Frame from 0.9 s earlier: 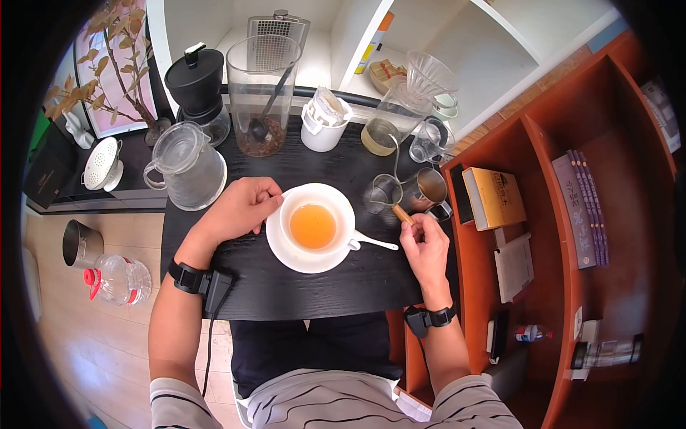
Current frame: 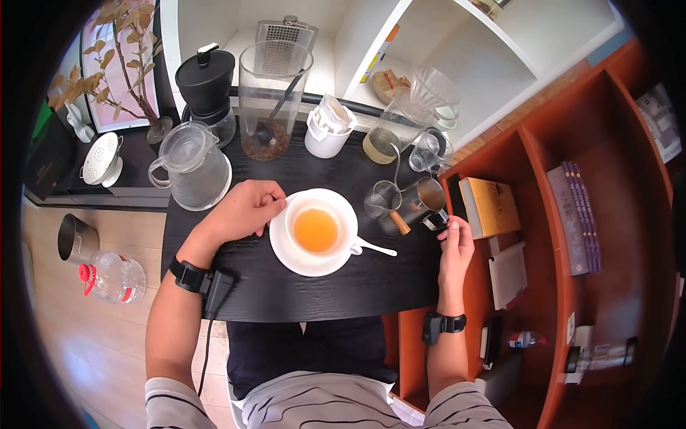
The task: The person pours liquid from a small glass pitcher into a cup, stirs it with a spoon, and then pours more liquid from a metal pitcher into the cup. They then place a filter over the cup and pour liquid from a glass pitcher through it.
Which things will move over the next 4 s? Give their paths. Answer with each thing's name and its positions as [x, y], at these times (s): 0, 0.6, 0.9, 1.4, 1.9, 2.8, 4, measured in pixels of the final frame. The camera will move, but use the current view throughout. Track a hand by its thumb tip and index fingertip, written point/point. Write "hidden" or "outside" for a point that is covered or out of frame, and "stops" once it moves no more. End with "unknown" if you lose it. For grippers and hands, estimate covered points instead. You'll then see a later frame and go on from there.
metal gooseneck pitcher: [424, 198] [423, 199] [423, 199] [423, 203] [431, 224] [442, 256] [454, 247]
right hand: [454, 221]/[448, 218] [444, 217]/[430, 225] [446, 215]/[431, 230] [445, 220]/[438, 239] [456, 237]/[450, 258] [470, 265]/[467, 286] [486, 255]/[483, 276]

